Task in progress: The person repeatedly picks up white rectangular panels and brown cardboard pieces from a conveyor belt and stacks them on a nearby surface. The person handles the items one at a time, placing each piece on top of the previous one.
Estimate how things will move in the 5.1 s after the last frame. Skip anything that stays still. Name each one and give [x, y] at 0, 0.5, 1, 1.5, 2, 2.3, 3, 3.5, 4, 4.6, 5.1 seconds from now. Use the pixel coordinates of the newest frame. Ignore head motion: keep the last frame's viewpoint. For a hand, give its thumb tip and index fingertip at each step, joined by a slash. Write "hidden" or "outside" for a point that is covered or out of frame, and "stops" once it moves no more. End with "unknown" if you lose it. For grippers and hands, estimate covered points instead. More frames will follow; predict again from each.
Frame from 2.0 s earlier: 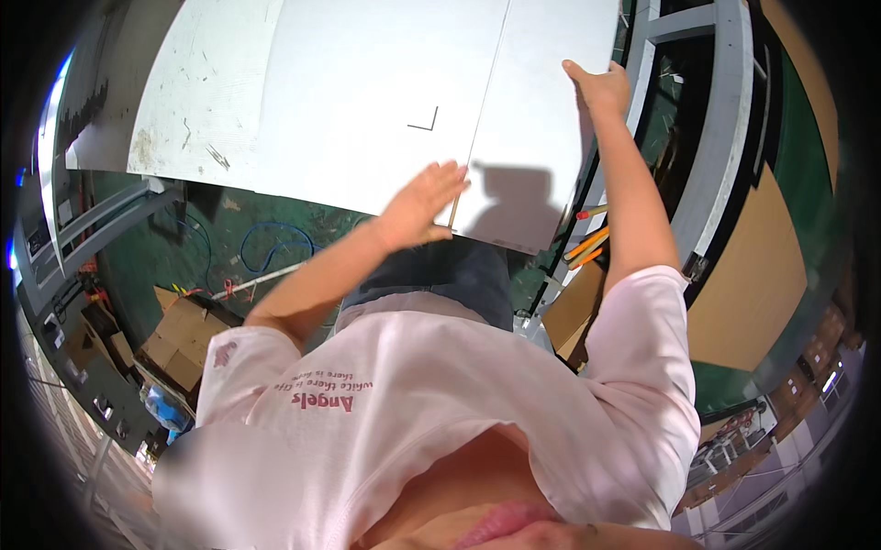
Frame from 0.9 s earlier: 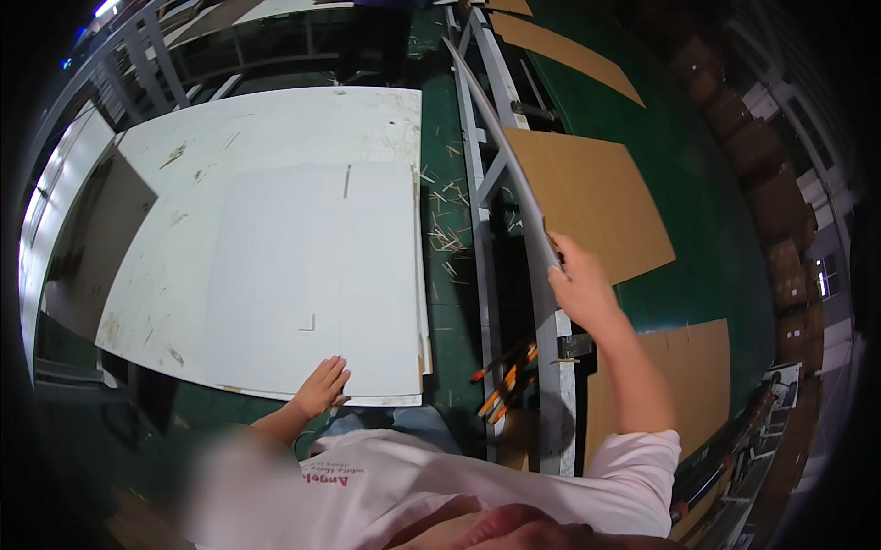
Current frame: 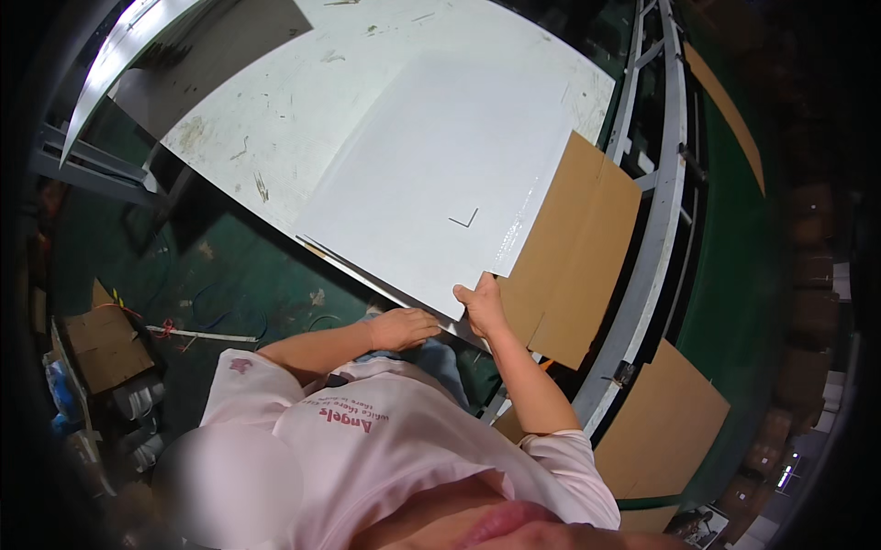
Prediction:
white and brown cardboard box blank: [475, 192] [481, 200] [462, 195] [451, 200] [444, 211] [458, 204] [451, 175] [451, 175] [451, 175] hidden hidden
white and brown cardboard box blank: [661, 426] [661, 426] [661, 426] [661, 426] [661, 426] [661, 426] [678, 356] [727, 286] [542, 184] [469, 191] [480, 201]
left hand: [421, 341]/[438, 325] [442, 314]/[461, 289] [444, 314]/[463, 284] [444, 316]/[462, 288] [442, 318]/[460, 293] [443, 318]/[460, 291] [417, 304]/[443, 276] [433, 309]/[454, 281] [450, 310]/[465, 286] [430, 306]/[443, 284] [450, 306]/[462, 294]
right hand: [455, 286]/[461, 267] [549, 284]/[555, 281] [525, 244]/[525, 235] [546, 223]/[568, 220] [577, 210]/[563, 220] [567, 211]/[577, 216] [618, 415]/[630, 411] [742, 340]/[742, 331] [617, 248]/[613, 221] [453, 281]/[459, 278] [599, 286]/[612, 285]

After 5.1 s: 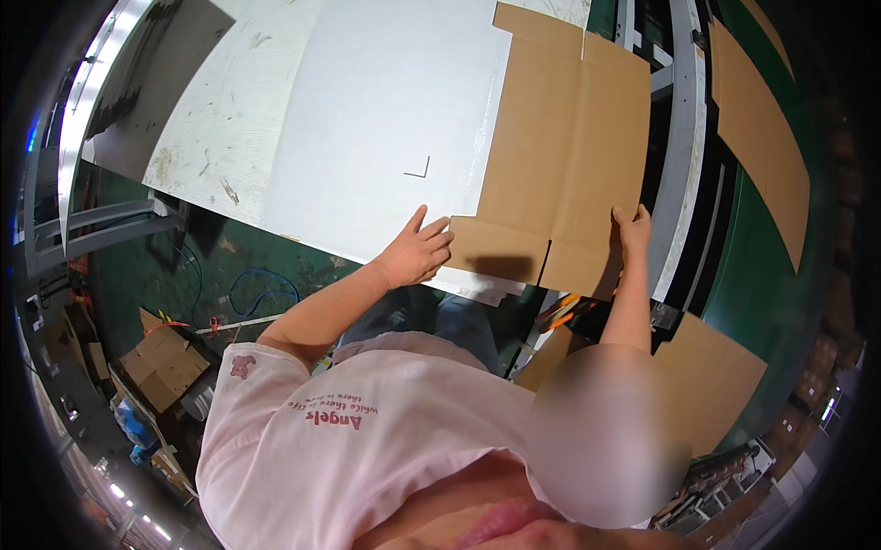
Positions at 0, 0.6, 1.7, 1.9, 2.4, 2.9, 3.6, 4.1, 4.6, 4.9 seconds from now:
white and brown cardboard box blank: [454, 137] [427, 140] [441, 176] [442, 176] [422, 173] [417, 131] [417, 131] [417, 131] hidden hidden
white and brown cardboard box blank: hidden hidden [702, 281] [702, 281] [702, 281] [764, 214] [820, 207] [806, 387] [356, 203] [412, 181]
left hand: [437, 265]/[446, 251] [438, 269]/[443, 261] [315, 45]/[303, 70] [316, 45]/[305, 68] [428, 274]/[447, 231] [421, 272]/[436, 255] [421, 277]/[434, 254] [438, 274]/[447, 243] [409, 304]/[414, 289] [401, 270]/[411, 246]
right hand: [619, 211]/[636, 208] [485, 173]/[483, 163] [542, 150]/[569, 147] [542, 154]/[570, 148] [545, 146]/[575, 150] [687, 229]/[718, 230] [778, 231]/[784, 229] [815, 326]/[804, 294] [394, 253]/[410, 233] [397, 247]/[386, 253]

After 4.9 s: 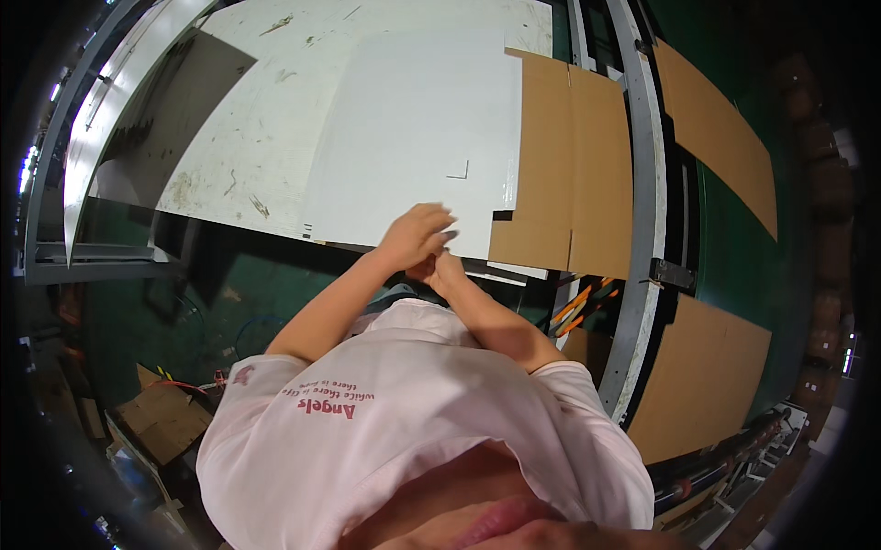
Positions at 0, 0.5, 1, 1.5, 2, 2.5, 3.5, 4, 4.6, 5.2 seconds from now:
white and brown cardboard box blank: [461, 151] [485, 153] [466, 147] [464, 145] [475, 148] [476, 151] [481, 154] [481, 154] hidden hidden
white and brown cardboard box blank: hidden hidden [662, 144] [662, 144] [662, 144] [662, 144] [739, 350] [765, 328] [621, 223] [500, 157]
left hand: [443, 250]/[449, 228] [476, 263]/[484, 249] [473, 268]/[477, 262] [375, 143]/[353, 133] [339, 91]/[334, 116] [343, 91]/[329, 113] [451, 257]/[471, 237] [448, 234]/[456, 221] [465, 240]/[471, 230] [439, 267]/[454, 252]
right hand: [431, 240]/[421, 247] [616, 219]/[628, 214] [515, 181]/[512, 176] [519, 170]/[545, 152] [553, 146]/[560, 143] [547, 145]/[565, 144] [637, 356]/[658, 351] [716, 275]/[713, 275] [563, 194]/[562, 175] [464, 243]/[466, 232]

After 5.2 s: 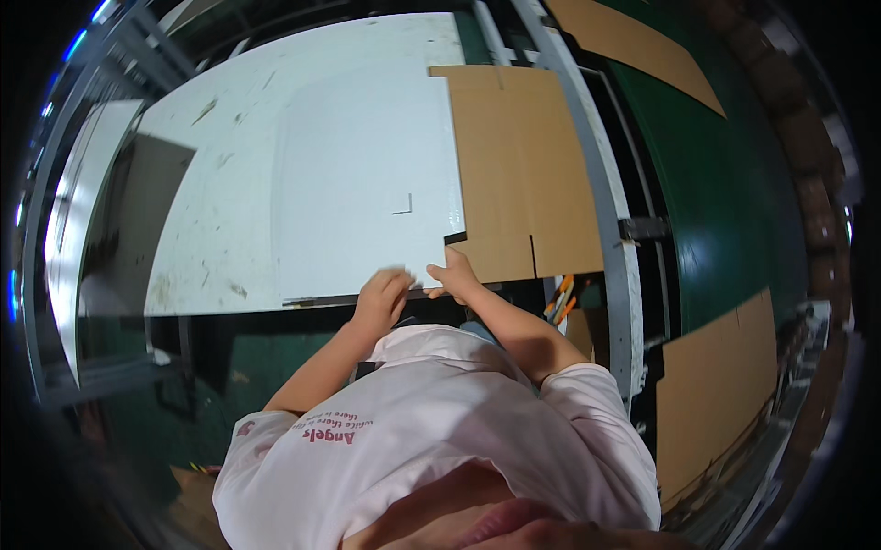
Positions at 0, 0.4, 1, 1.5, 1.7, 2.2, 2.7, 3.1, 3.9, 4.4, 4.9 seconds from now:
white and brown cardboard box blank: [427, 179] [425, 179] [402, 179] [399, 174] [400, 167] [402, 158] [395, 168] [399, 202] [399, 171] stops
white and brown cardboard box blank: [716, 385] [716, 385] [716, 385] [716, 385] [716, 385] [716, 385] [716, 385] [716, 385] [716, 385] [708, 183] [624, 107]
left hand: [410, 298]/[418, 279] [441, 287]/[444, 255] [447, 293]/[446, 254] [448, 291]/[445, 256] [445, 249]/[437, 216] [449, 234]/[442, 199] [448, 231]/[442, 194] [448, 218]/[441, 184] [422, 279]/[431, 257] [414, 288]/[422, 264] [419, 289]/[426, 270]
right hand: [427, 268]/[427, 256] [544, 204]/[554, 195] [452, 212]/[448, 196] [491, 150]/[509, 146] [494, 142]/[509, 144] [497, 125]/[502, 136] [499, 119]/[496, 137] [501, 155]/[506, 166] [661, 380]/[677, 371] [702, 189]/[706, 185] [625, 143]/[621, 147]

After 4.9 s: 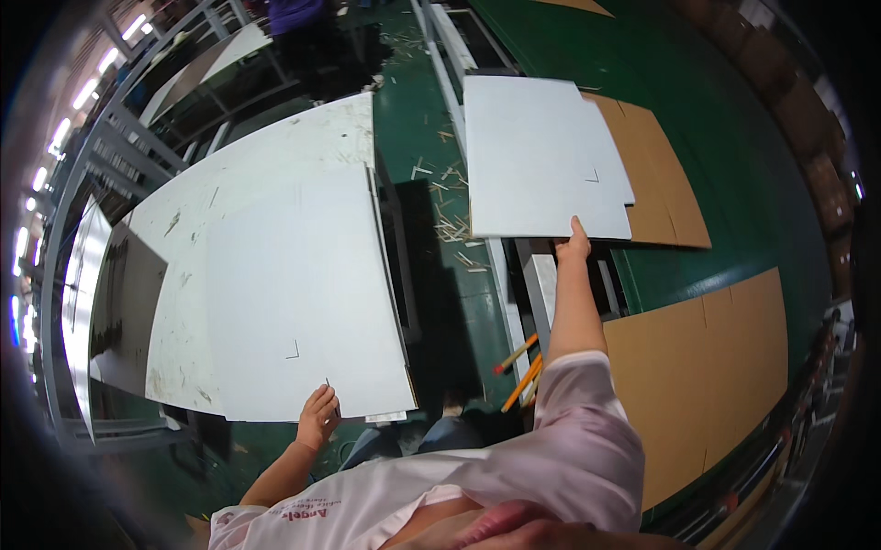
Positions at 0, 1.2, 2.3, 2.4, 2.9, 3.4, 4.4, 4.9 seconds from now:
white and brown cardboard box blank: [571, 162] [272, 346] [270, 341] [270, 341] [284, 310] [280, 279] [294, 353] [276, 333]
left hand: [334, 414]/[336, 399] [313, 430]/[318, 420] [356, 424]/[346, 403] [354, 423]/[344, 396] [286, 307]/[267, 293] [286, 316]/[265, 299] [285, 303]/[265, 293] [316, 319]/[299, 296]
right hand: [571, 215]/[569, 218] [307, 410]/[301, 419] [342, 352]/[349, 325] [341, 354]/[346, 323] [307, 271]/[307, 255] [311, 264]/[319, 257] [368, 418]/[360, 415] [356, 418]/[346, 401]

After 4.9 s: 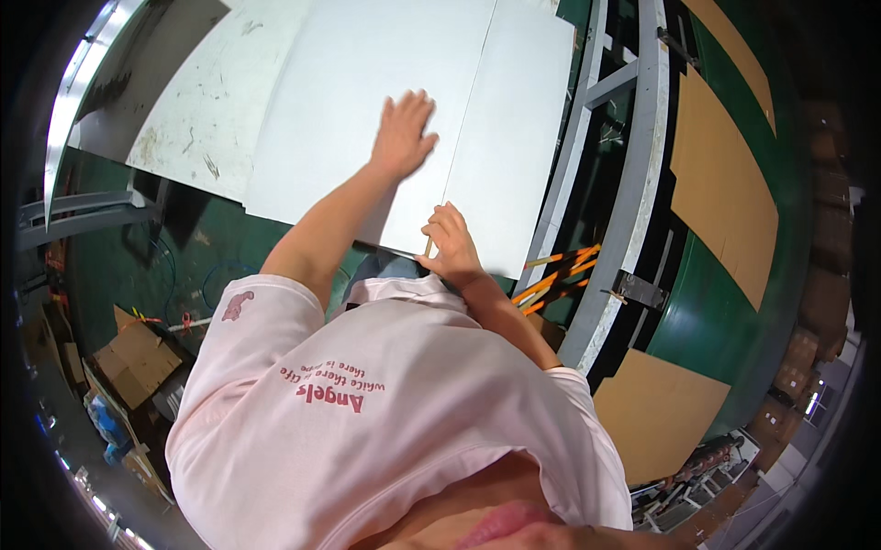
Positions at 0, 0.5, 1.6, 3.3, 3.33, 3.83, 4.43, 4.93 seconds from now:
white and brown cardboard box blank: [420, 124] [424, 106] [421, 108] [472, 109] [472, 109] [472, 109] [472, 109] hidden
white and brown cardboard box blank: hidden hidden hidden [692, 323] [687, 316] [744, 266] [689, 132] [490, 133]
left hand: [434, 131]/[428, 98] [476, 120]/[477, 88] [464, 115]/[463, 85] [410, 253]/[426, 213] [408, 252]/[424, 214] [396, 241]/[416, 212] [399, 257]/[421, 218] [421, 249]/[429, 230]
right hand: [422, 255]/[427, 234] [533, 159]/[554, 154] [469, 119]/[486, 95] [604, 328]/[625, 328] [610, 353]/[632, 356] [706, 286]/[714, 282] [678, 186]/[680, 180] [429, 230]/[440, 213]

